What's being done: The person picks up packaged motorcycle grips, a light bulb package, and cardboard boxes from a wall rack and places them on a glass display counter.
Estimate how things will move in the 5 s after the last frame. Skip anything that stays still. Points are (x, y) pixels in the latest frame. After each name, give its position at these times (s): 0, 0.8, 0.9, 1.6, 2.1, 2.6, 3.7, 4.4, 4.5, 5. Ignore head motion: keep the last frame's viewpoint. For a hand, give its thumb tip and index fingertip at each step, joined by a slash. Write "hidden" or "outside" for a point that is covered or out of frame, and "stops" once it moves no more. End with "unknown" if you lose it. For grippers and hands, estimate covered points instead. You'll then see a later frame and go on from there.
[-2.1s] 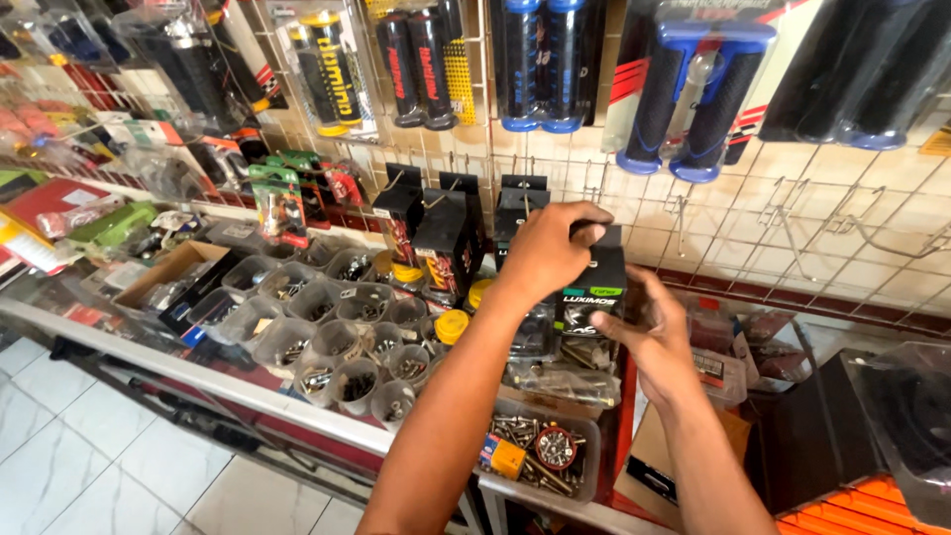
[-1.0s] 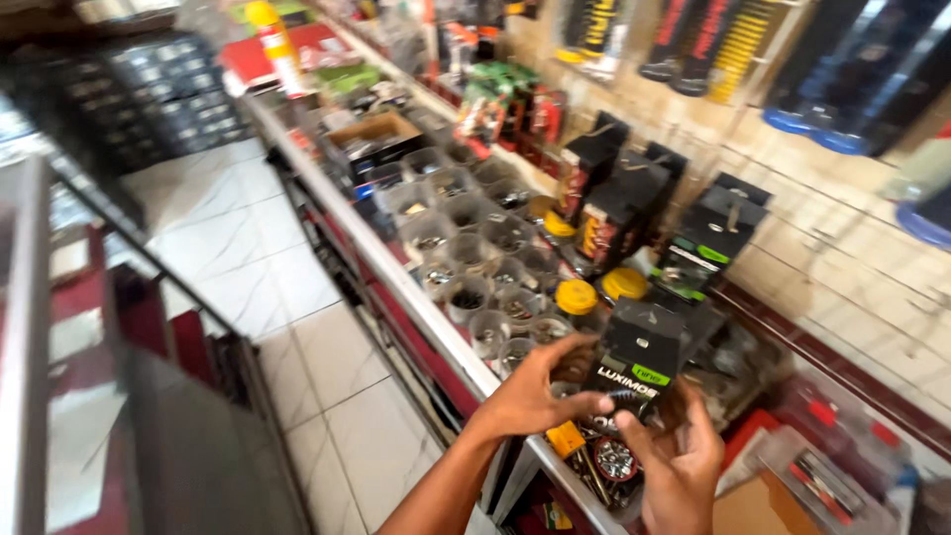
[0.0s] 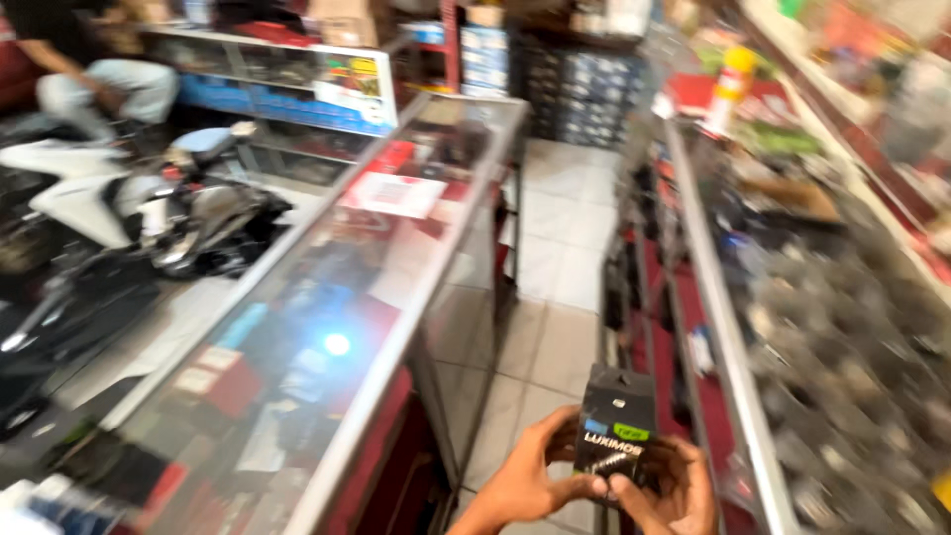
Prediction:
black Luximos bulb box: (615, 431) (387, 404) (365, 408) (203, 471) (190, 483) (194, 478) (247, 429) hidden hidden hidden
left hand: (606, 487)/(602, 410) (417, 444)/(353, 411) (398, 445)/(330, 426) (223, 460)/(123, 456) (209, 471)/(108, 492) (214, 466)/(110, 488) (489, 397)/(480, 362) (744, 415)/(747, 378) (794, 432)/(799, 393) outside
right hand: (619, 477)/(658, 436) (419, 433)/(411, 380) (401, 435)/(381, 387) (253, 483)/(218, 448) (245, 494)/(199, 450) (252, 487)/(208, 440) (499, 391)/(490, 350) (751, 422)/(772, 383) (801, 440)/(826, 400) outside

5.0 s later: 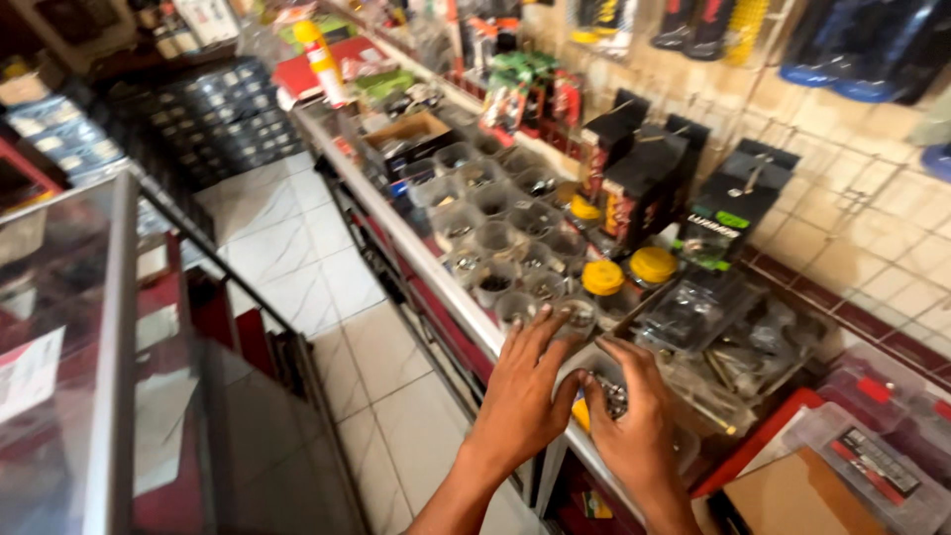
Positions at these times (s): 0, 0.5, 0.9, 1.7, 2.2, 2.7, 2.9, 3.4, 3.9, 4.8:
black Luximos bulb box: (724, 215) (724, 215) (742, 220) (718, 258) (710, 260) (660, 290) (631, 310) (502, 351) (318, 430) outside
left hand: (578, 375)/(580, 333) (696, 230)/(705, 196) (760, 172)/(760, 141) (762, 177)/(782, 150) (757, 174)/(773, 141) (651, 309)/(649, 253) (623, 337)/(613, 279) (486, 412)/(457, 344) (273, 527)/(221, 464) outside
right hand: (587, 377)/(601, 338) (666, 295)/(709, 257) (701, 231)/(783, 187) (701, 257)/(756, 216) (694, 268)/(751, 223) (657, 314)/(698, 270) (634, 341)/(664, 297) (496, 395)/(510, 337) (270, 509)/(280, 428) outside

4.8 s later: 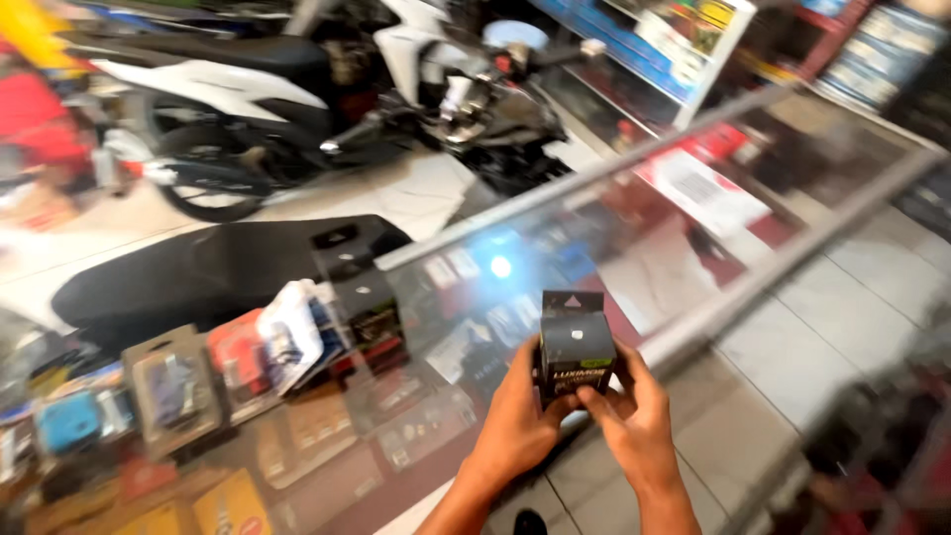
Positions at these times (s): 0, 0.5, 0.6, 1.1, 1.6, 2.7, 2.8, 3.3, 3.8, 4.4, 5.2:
black Luximos bulb box: (575, 351) (491, 329) (478, 310) (405, 289) (397, 281) (416, 257) (416, 257) (416, 257) (416, 257) hidden hidden
left hand: (576, 404)/(548, 336) (499, 376)/(454, 324) (483, 364)/(435, 312) (413, 310)/(369, 281) (410, 327)/(371, 289) (435, 326)/(403, 281) (452, 320)/(425, 273) (618, 355)/(615, 306) (754, 448)/(774, 402) outside unknown
right hand: (579, 393)/(597, 341) (511, 365)/(502, 311) (496, 348)/(489, 293) (423, 312)/(413, 273) (414, 310)/(405, 271) (433, 310)/(422, 263) (446, 308)/(437, 259) (620, 349)/(623, 307) (774, 460)/(805, 429) outside outside

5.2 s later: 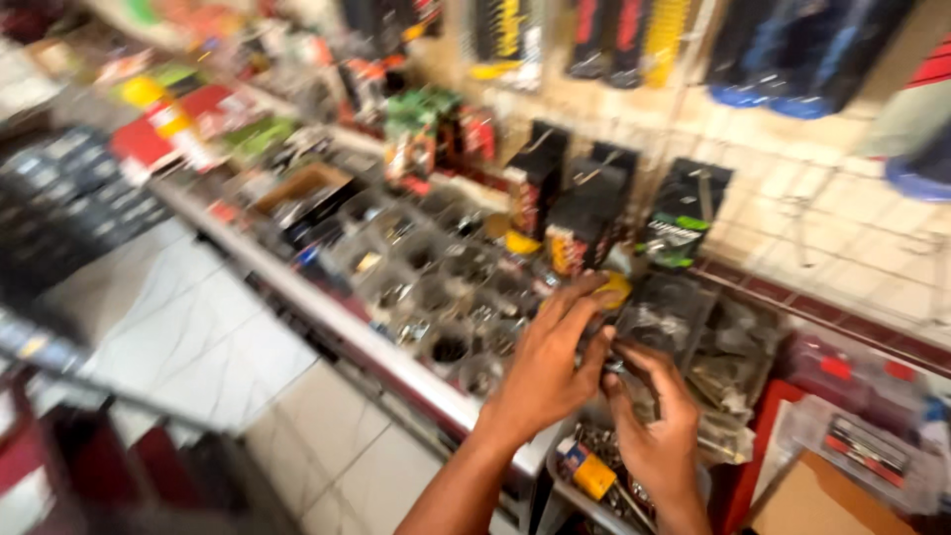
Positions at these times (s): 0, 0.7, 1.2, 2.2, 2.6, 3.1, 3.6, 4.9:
black Luximos bulb box: (682, 220) (703, 230) (710, 229) (692, 298) (693, 297) (690, 332) (627, 369) (360, 461)
left hand: (610, 327)/(615, 287) (748, 213)/(715, 170) (762, 220)/(691, 152) (748, 222)/(753, 200) (743, 218)/(747, 196) (686, 371)/(682, 300) (646, 409)/(629, 349) outside
right hand: (612, 374)/(620, 342) (695, 236)/(727, 190) (703, 246)/(737, 198) (703, 303)/(751, 251) (705, 309)/(751, 256) (713, 351)/(758, 299) (657, 419)/(687, 357) outside/(298, 509)

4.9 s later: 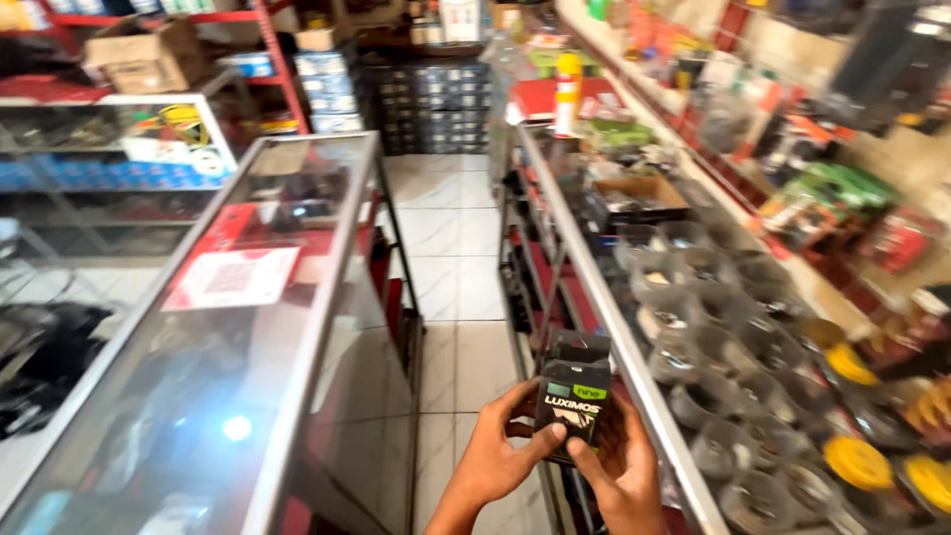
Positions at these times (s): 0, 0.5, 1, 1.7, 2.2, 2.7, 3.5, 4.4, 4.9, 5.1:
black Luximos bulb box: (572, 401) (395, 426) (248, 506) outside outside outside outside outside stops
left hand: (562, 428)/(553, 384) (386, 455)/(363, 417) outside outside outside outside outside outside outside/(307, 529) (378, 514)/(373, 469)
right hand: (575, 442)/(600, 387) (405, 465)/(418, 404) outside/(265, 502) outside outside outside outside outside outside/(343, 500) (410, 504)/(402, 453)

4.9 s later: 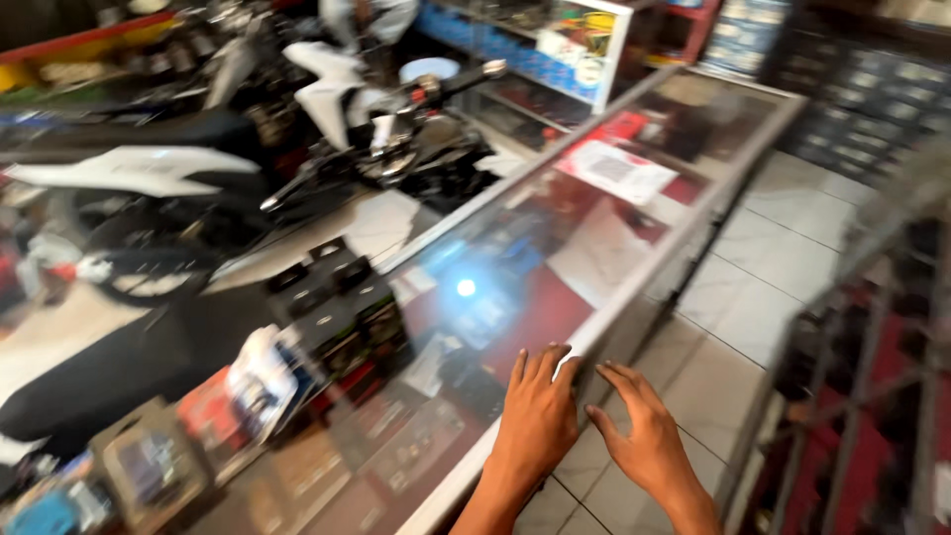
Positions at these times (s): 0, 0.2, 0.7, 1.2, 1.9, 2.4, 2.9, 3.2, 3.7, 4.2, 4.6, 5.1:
left hand: (569, 400)/(576, 358) (621, 396)/(640, 362) (851, 467)/(893, 436) outside outside unknown
right hand: (590, 407)/(602, 364) (646, 413)/(665, 372) (875, 476)/(912, 451) outside outside outside outside outside outside outside outside outside

